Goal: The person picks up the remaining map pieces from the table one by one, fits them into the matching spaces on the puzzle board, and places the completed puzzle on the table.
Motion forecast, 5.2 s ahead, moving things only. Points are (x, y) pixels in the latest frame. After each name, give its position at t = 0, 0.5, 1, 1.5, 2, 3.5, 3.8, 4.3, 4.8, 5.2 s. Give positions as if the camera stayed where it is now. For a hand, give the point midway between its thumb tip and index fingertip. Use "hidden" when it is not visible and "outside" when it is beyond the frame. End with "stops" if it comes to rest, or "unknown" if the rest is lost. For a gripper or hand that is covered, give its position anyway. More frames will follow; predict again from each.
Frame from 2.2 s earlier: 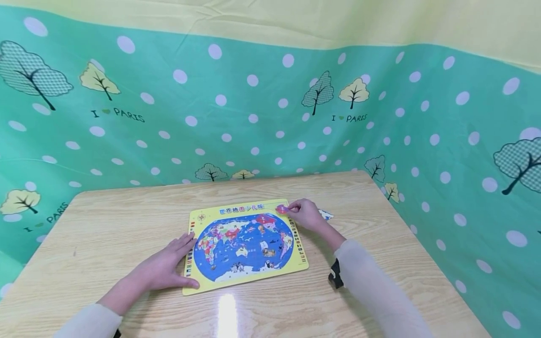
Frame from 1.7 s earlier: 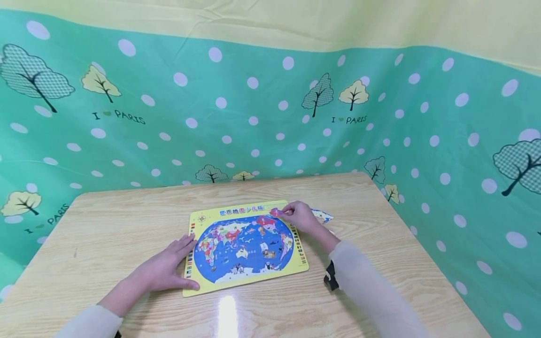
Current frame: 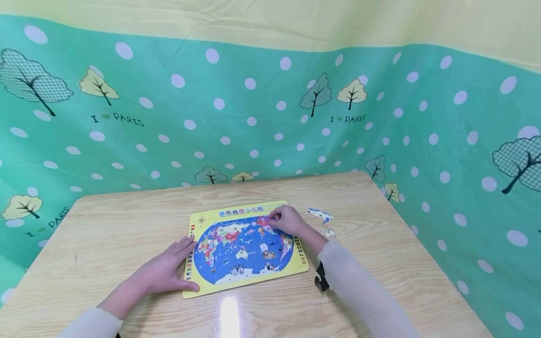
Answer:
right hand: (265, 223) (260, 219) (258, 221) (258, 221) (258, 223) (290, 211) (293, 214) stops

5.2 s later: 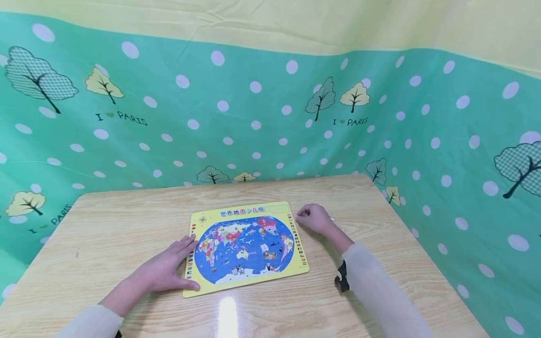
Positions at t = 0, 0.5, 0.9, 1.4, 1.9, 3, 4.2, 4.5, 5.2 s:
right hand: (294, 218) (288, 215) (279, 217) (267, 220) (261, 223) (258, 225) (250, 226) stops

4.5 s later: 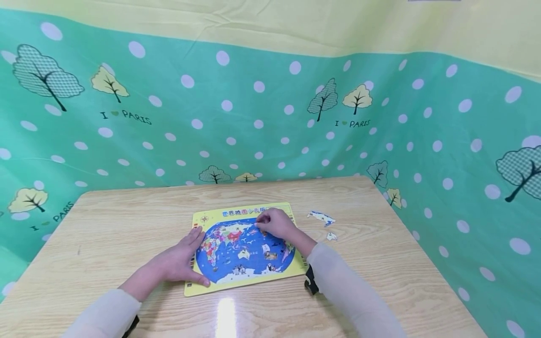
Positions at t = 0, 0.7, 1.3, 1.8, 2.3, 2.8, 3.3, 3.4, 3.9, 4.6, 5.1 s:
right hand: (252, 225) (250, 226) (251, 225) (261, 219) (279, 216) (300, 215) (321, 224) (324, 227) (330, 236) stops

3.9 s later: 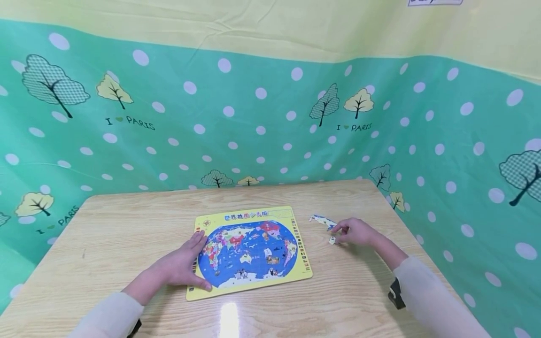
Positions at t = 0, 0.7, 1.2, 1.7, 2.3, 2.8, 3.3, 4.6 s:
small pale Australia puzzle piece: (333, 240) (333, 240) (331, 239) (329, 237) (322, 233) (313, 232) (302, 233) (273, 238)
right hand: (332, 239) (331, 242) (329, 241) (328, 239) (322, 232) (312, 230) (301, 231) (271, 237)

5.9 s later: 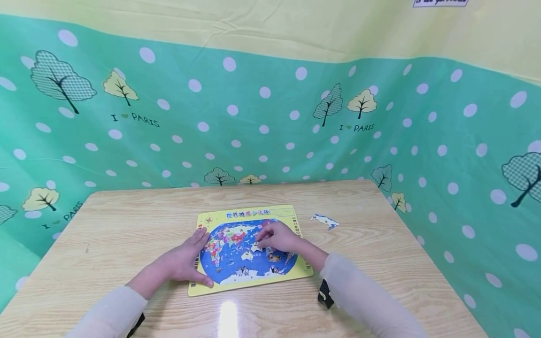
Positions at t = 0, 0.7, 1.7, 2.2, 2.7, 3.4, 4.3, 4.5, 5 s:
small pale Australia puzzle piece: (256, 247) (251, 251) (247, 254) stops
right hand: (253, 246) (247, 250) (243, 254) (243, 256) (244, 257) (244, 259) (274, 227) (284, 222) (303, 215)

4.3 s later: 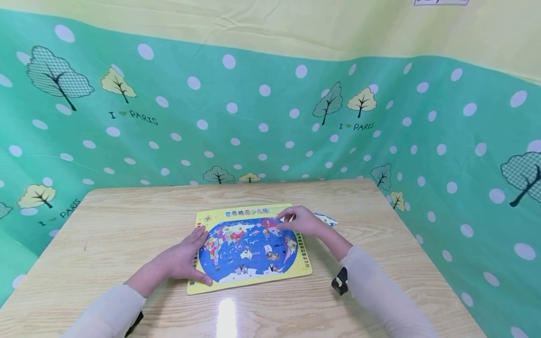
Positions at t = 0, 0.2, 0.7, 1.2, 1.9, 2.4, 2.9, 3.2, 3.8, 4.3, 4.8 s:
right hand: (273, 225) (283, 220) (302, 214) (314, 211) (320, 212) (323, 214) (324, 218) stops

